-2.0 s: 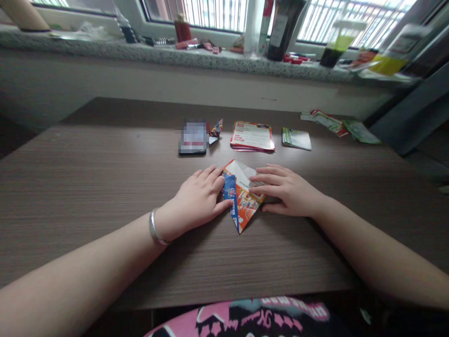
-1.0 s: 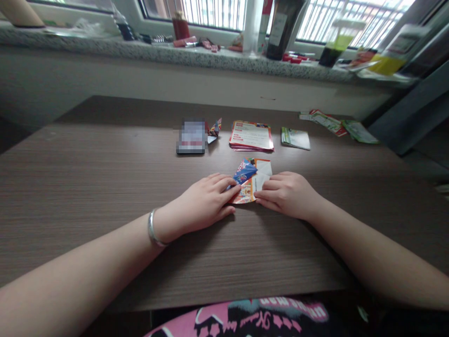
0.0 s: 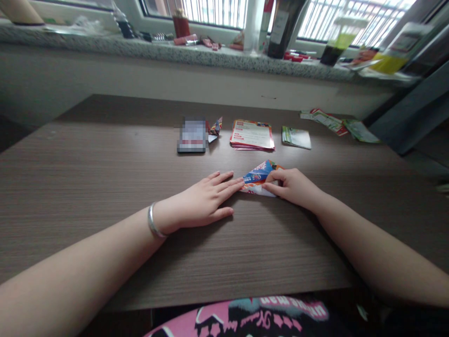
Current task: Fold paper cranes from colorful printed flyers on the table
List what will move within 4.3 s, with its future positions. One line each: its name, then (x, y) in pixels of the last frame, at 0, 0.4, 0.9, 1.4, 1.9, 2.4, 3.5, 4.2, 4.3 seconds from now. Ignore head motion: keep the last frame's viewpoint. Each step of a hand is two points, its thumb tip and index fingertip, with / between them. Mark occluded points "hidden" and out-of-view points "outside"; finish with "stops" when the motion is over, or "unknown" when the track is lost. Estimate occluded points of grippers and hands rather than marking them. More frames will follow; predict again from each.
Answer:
colorful folded flyer sheet: (262, 180) (263, 178) (264, 177) (262, 176) (263, 170) (264, 170) (257, 172) (270, 180) (270, 180)
left hand: (233, 211)/(244, 185) (232, 213)/(246, 187) (233, 213)/(247, 188) (235, 213)/(252, 190) (235, 214)/(251, 191) (231, 209)/(245, 195) (233, 200)/(241, 193) (235, 201)/(245, 193) (234, 200)/(245, 193)
right hand: (263, 186)/(266, 190) (263, 180)/(267, 184) (268, 177)/(273, 182) (264, 179)/(267, 179) (253, 186)/(259, 187) (252, 185)/(256, 186) (249, 183)/(254, 183) (250, 185)/(258, 187) (249, 185)/(257, 188)

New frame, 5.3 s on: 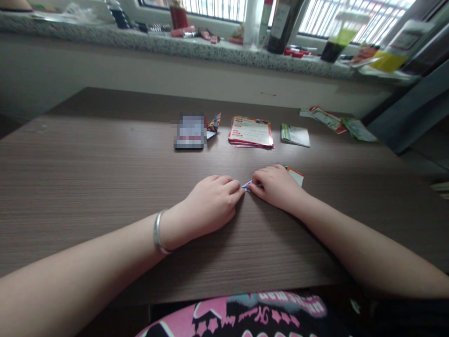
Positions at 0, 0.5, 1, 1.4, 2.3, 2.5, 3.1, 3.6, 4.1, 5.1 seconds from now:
colorful folded flyer sheet: (270, 179) (271, 179) (268, 171) (256, 164) (259, 166) stops
left hand: (236, 203)/(242, 195) (231, 199)/(235, 197) (237, 202)/(247, 193) (238, 200)/(242, 190) (228, 199)/(240, 194) (228, 197)/(239, 193) (226, 199)/(236, 195) (225, 198)/(234, 194) (223, 200)/(232, 197) (229, 197)/(232, 196)
right hand: (249, 186)/(257, 188) (251, 186)/(258, 189) (250, 181)/(254, 181) (252, 188)/(245, 184) (256, 194)/(244, 190) (254, 196)/(241, 190) (261, 189)/(254, 187) (273, 182)/(265, 184) (279, 178)/(272, 182) (283, 172)/(281, 174)

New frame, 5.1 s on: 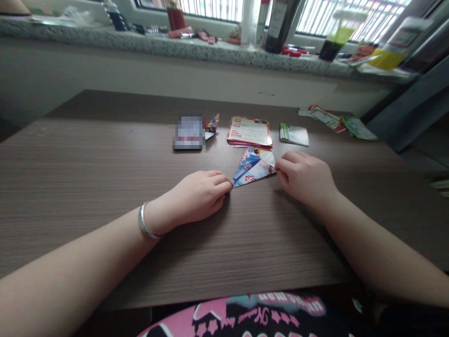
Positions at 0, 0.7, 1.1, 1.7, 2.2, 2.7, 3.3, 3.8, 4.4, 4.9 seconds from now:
colorful folded flyer sheet: (255, 166) (257, 163) (257, 163) (256, 164) (257, 165) (252, 169) (242, 180) (238, 183) (245, 190) (247, 190)
left hand: (226, 194)/(230, 194) (230, 194)/(237, 191) (226, 192)/(232, 194) (226, 192)/(232, 195) (223, 191)/(230, 195) (230, 191)/(241, 181) (234, 206)/(239, 175) (228, 197)/(232, 181) (233, 195)/(237, 167) (224, 190)/(238, 176)
right hand: (279, 169)/(278, 172) (254, 192)/(241, 188) (254, 192)/(241, 189) (276, 183)/(258, 181) (285, 172)/(277, 178) (273, 169)/(269, 163) (263, 178)/(251, 171) (267, 171)/(258, 177) (263, 194)/(248, 184) (269, 201)/(256, 185)

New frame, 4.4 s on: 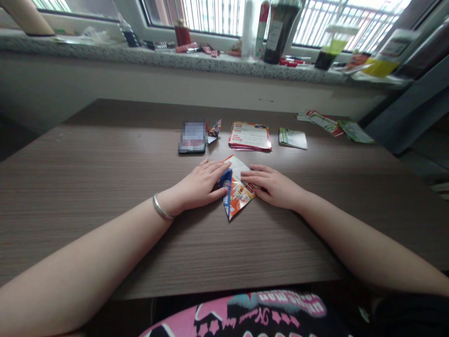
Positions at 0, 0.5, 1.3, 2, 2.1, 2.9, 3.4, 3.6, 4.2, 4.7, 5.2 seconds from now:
colorful folded flyer sheet: (238, 185) (239, 185) (243, 184) (240, 177) (240, 176) (244, 176) (242, 170) (242, 168) (236, 168) (233, 171) (231, 169)
left hand: (228, 190)/(231, 165) (219, 184)/(231, 173) (217, 194)/(214, 196) (213, 187)/(206, 192) (216, 186)/(206, 191) (221, 179)/(217, 177) (224, 178)/(223, 162) (221, 176)/(223, 168) (230, 193)/(239, 190) (232, 208)/(236, 193) (234, 200)/(233, 197)
right hand: (254, 188)/(241, 180) (258, 195)/(248, 181) (266, 193)/(260, 189) (264, 183)/(266, 192) (262, 182)/(267, 192) (267, 184)/(269, 181) (267, 180)/(263, 173) (268, 179)/(267, 176) (259, 187)/(257, 189) (255, 184)/(253, 188) (255, 190)/(244, 188)

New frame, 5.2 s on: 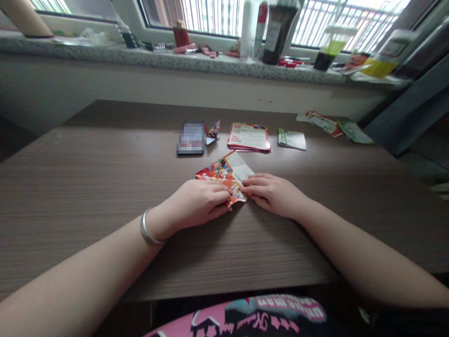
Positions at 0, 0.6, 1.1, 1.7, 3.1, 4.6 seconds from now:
left hand: (230, 207)/(229, 203) (226, 192)/(221, 197) (224, 190)/(221, 195) (222, 186)/(217, 190) (217, 182)/(219, 181) (222, 196)/(224, 192)
right hand: (252, 197)/(241, 194) (247, 205)/(237, 205) (246, 199)/(241, 196) (245, 198)/(236, 198) (243, 194)/(235, 192) (245, 189)/(236, 187)

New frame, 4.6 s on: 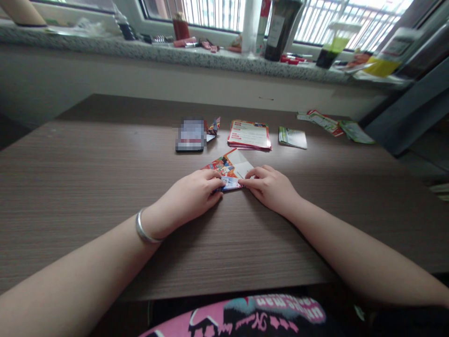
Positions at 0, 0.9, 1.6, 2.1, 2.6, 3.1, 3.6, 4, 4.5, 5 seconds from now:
left hand: (223, 192)/(225, 188) (223, 191)/(227, 183) (222, 190)/(226, 182) (221, 188)/(225, 181) (220, 188)/(224, 183) (213, 185)/(219, 180) (221, 189)/(226, 178) (225, 194)/(228, 179) (225, 196)/(234, 180) (227, 199)/(236, 183)

